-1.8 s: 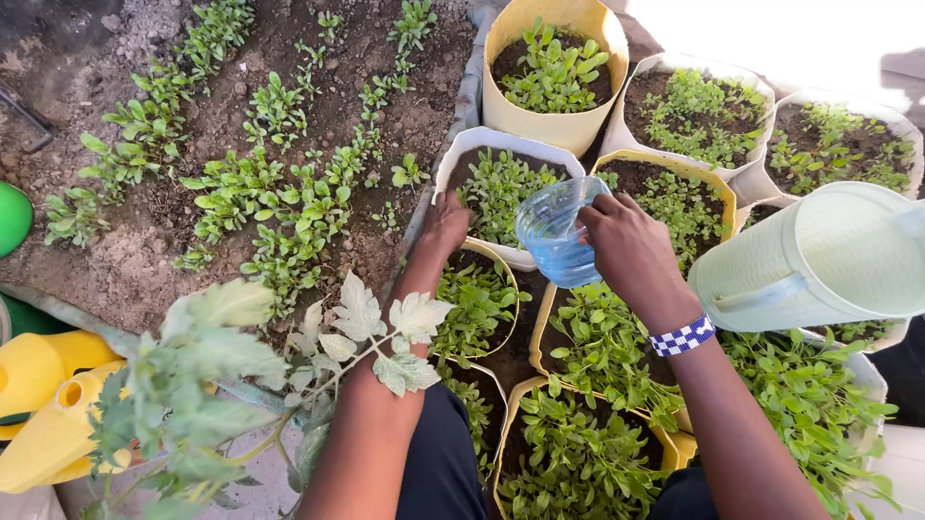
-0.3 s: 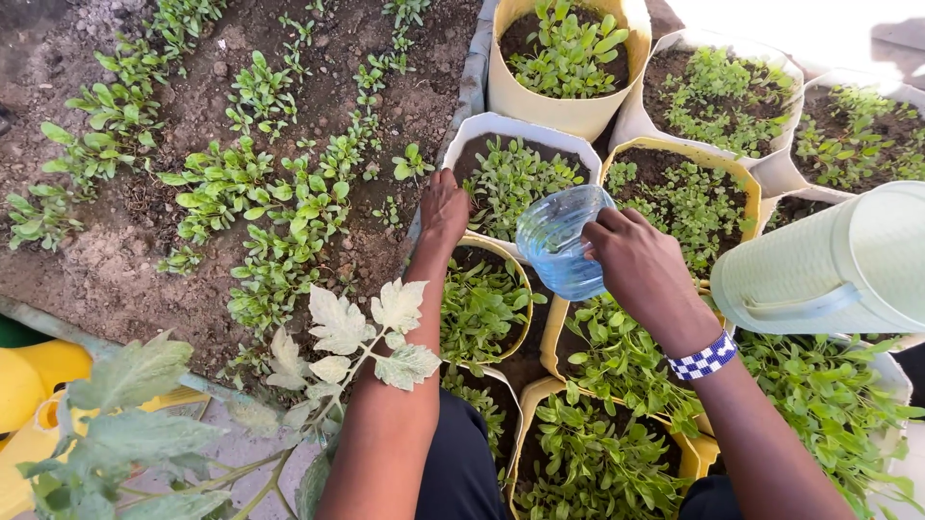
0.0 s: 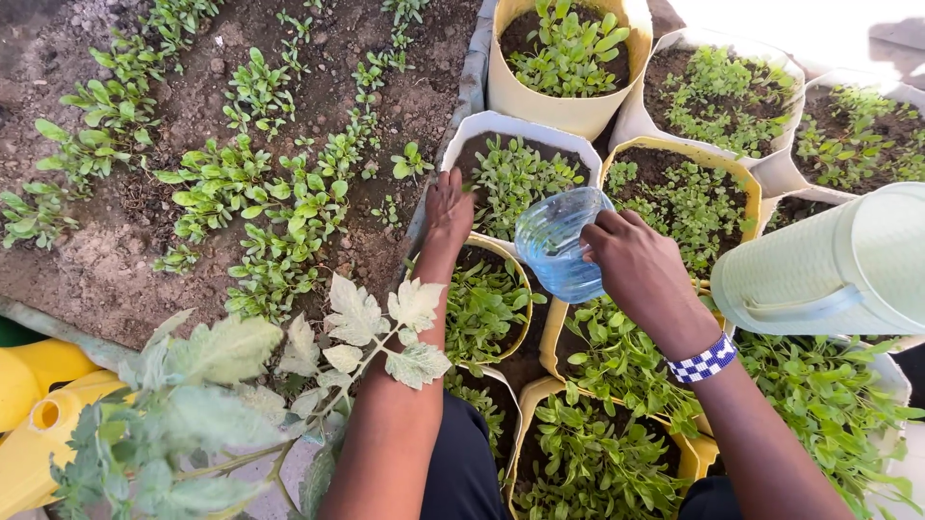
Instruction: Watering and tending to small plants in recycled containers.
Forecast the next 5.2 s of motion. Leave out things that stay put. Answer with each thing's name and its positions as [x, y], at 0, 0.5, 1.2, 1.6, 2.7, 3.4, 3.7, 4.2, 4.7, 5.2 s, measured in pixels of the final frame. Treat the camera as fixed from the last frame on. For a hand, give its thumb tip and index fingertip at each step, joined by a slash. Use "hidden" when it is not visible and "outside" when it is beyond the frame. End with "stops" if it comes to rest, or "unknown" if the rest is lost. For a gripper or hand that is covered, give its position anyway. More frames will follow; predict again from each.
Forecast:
cut blue plastic bottle: [562, 243] [566, 248] [568, 246] [571, 249] [578, 238] [582, 237] [585, 235] [588, 235] [587, 248] [581, 250]
left hand: [465, 211]/[465, 209] [453, 197]/[457, 194] [469, 206]/[470, 204] [465, 216]/[466, 211] [473, 187]/[473, 188] [452, 170]/[441, 196] [462, 159]/[458, 148] [453, 190]/[447, 163] [465, 162]/[471, 160] [481, 175]/[463, 166]
right hand: [597, 252]/[593, 246] [591, 257]/[594, 250] [601, 259]/[596, 249] [603, 259]/[597, 250] [610, 249]/[607, 239] [620, 245]/[613, 237] [622, 245]/[615, 233] [626, 245]/[616, 231] [629, 254]/[617, 241] [620, 254]/[610, 246]

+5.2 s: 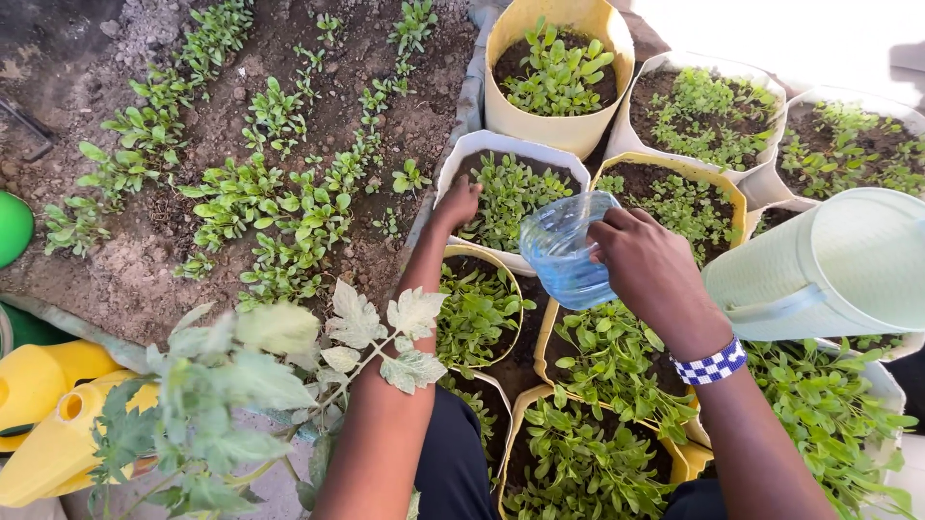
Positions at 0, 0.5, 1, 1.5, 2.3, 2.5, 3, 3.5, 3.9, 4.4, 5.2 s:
cut blue plastic bottle: [568, 248] [566, 253] [562, 254] [565, 255] [638, 218] [670, 256] [679, 380] [665, 394] [647, 383] [551, 354] [498, 368]
left hand: [480, 183]/[463, 175] [461, 174]/[456, 180] [481, 181]/[456, 178] [482, 179]/[462, 183] [557, 191]/[566, 192] [591, 230]/[600, 232] [607, 328]/[618, 333] [602, 345]/[606, 348] [585, 346]/[598, 350] [417, 310]/[406, 324] [415, 328]/[405, 332]
right hand: [605, 252]/[596, 245] [603, 257]/[592, 244] [600, 257]/[592, 249] [602, 259]/[593, 250] [686, 232]/[665, 222] [721, 264]/[702, 254] [733, 387]/[700, 376] [704, 403]/[680, 391] [684, 397]/[668, 386] [601, 379]/[571, 361] [545, 389]/[516, 377]

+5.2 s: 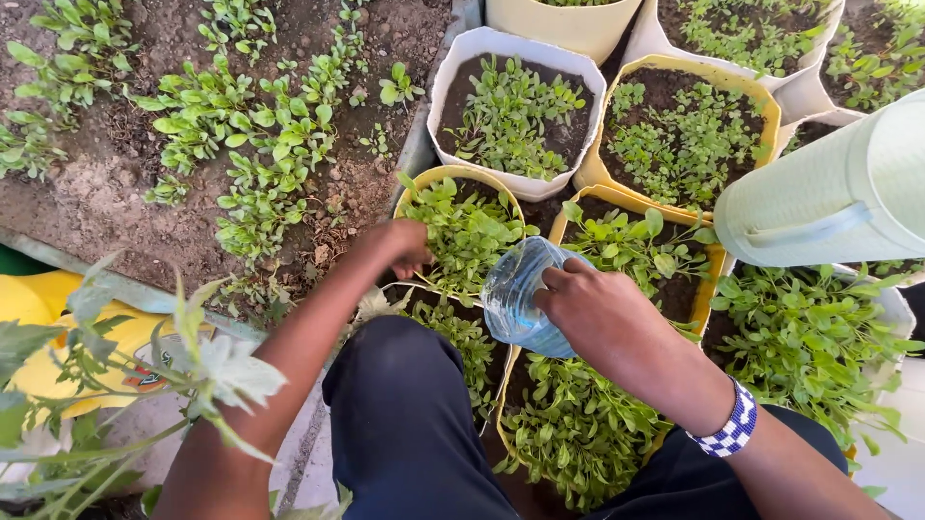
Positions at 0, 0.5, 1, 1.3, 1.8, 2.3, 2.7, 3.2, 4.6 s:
cut blue plastic bottle: [528, 298] [534, 300] [533, 301] [507, 291] [497, 299] [476, 278] [476, 283] [476, 279] [433, 262]
left hand: [429, 261]/[419, 265] [464, 237]/[465, 236] [405, 256]/[399, 254] [408, 243]/[445, 232] [420, 237]/[437, 247] [416, 253]/[414, 263] [419, 241]/[425, 254] [417, 238]/[419, 245] [404, 225]/[432, 225]
right hand: [577, 319]/[546, 307] [584, 316]/[548, 303] [587, 327]/[553, 311] [563, 321]/[527, 303] [546, 312]/[520, 304] [518, 299]/[501, 288] [516, 307]/[498, 292] [524, 302]/[499, 289] [437, 268]/[419, 267]

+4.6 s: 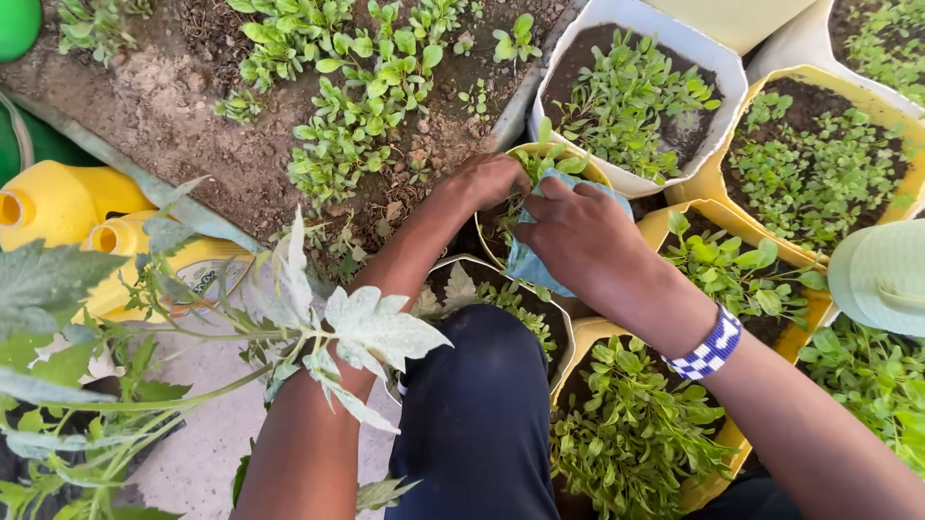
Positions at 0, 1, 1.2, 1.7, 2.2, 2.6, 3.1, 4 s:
cut blue plastic bottle: [546, 238] [555, 214] [630, 216] [729, 297] [812, 329] outside outside outside
pale green plastic jug: [883, 277] [883, 277] [883, 277] [883, 277] [883, 277] outside outside hidden
left hand: [498, 184]/[526, 192] [515, 190]/[517, 185] [530, 176]/[519, 173] [569, 257]/[575, 258] [659, 240]/[662, 243] outside outside outside
right hand: [549, 247]/[528, 239] [612, 252]/[566, 229] [700, 268]/[664, 242] [783, 336]/[759, 313] [825, 390]/[839, 381] outside outside outside

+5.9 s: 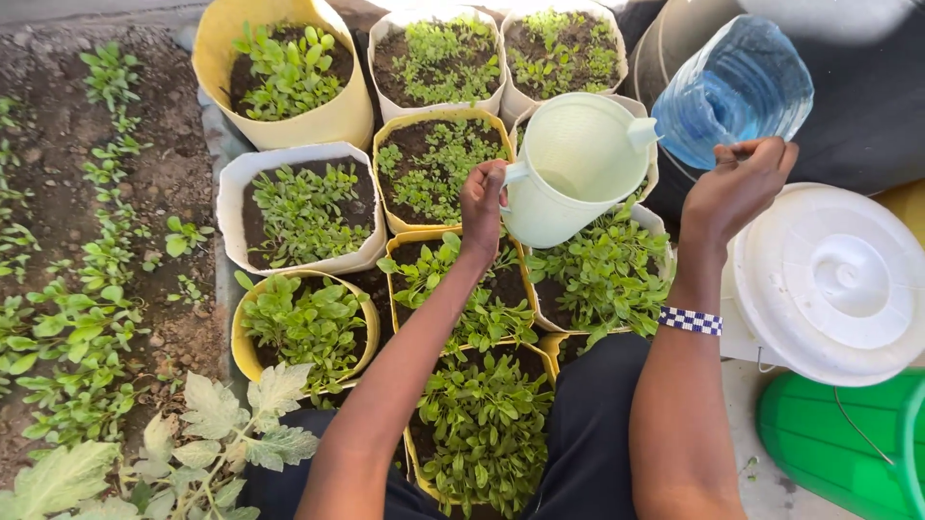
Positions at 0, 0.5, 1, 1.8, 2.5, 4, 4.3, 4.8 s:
cut blue plastic bottle: [731, 95] [537, 153] [302, 223] [336, 267] [383, 329] [376, 377] [371, 378] [361, 383]
pale green plastic jug: [575, 166] [545, 165] hidden hidden [559, 197] stops
left hand: [501, 166]/[509, 167] [457, 184]/[460, 180] [388, 283]/[399, 274] [489, 352]/[473, 337] [496, 444]/[491, 432] [335, 357]/[338, 355] stops

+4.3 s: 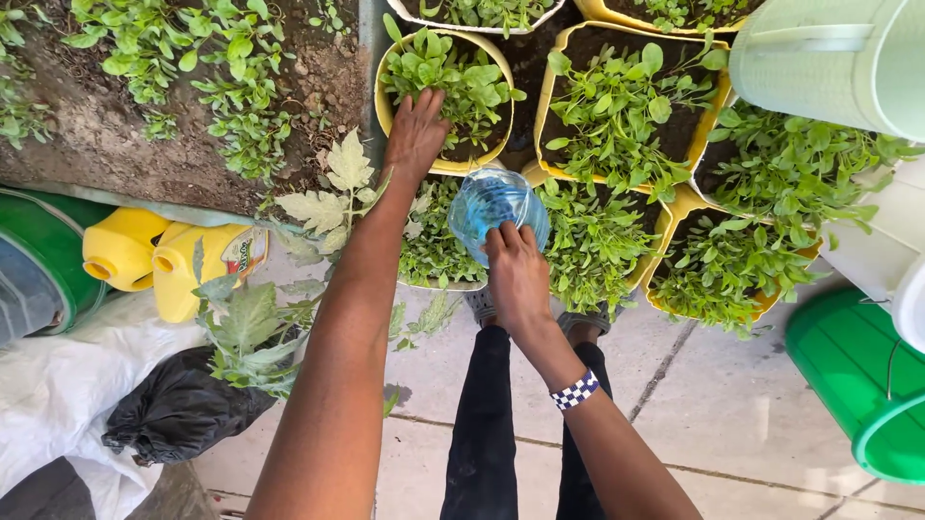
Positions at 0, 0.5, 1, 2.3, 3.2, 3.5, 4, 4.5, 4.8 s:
cut blue plastic bottle: [499, 214] [489, 217] [485, 208] [688, 314] [653, 260] [653, 218] [620, 155] [603, 127] [586, 129]
left hand: [435, 133]/[436, 129] [432, 130]/[436, 123] [430, 133]/[434, 125] [570, 182]/[558, 161] [602, 149]/[578, 111] [608, 176]/[603, 131] [599, 189]/[591, 147] [592, 194]/[588, 159] [584, 198]/[585, 172]
right hand: [484, 252]/[494, 246] [469, 246]/[481, 237] [480, 253]/[490, 247] [678, 375]/[684, 370] [656, 327]/[659, 319] [685, 282]/[675, 262] [627, 200]/[621, 192] [598, 166]/[594, 157] [605, 170]/[598, 161]

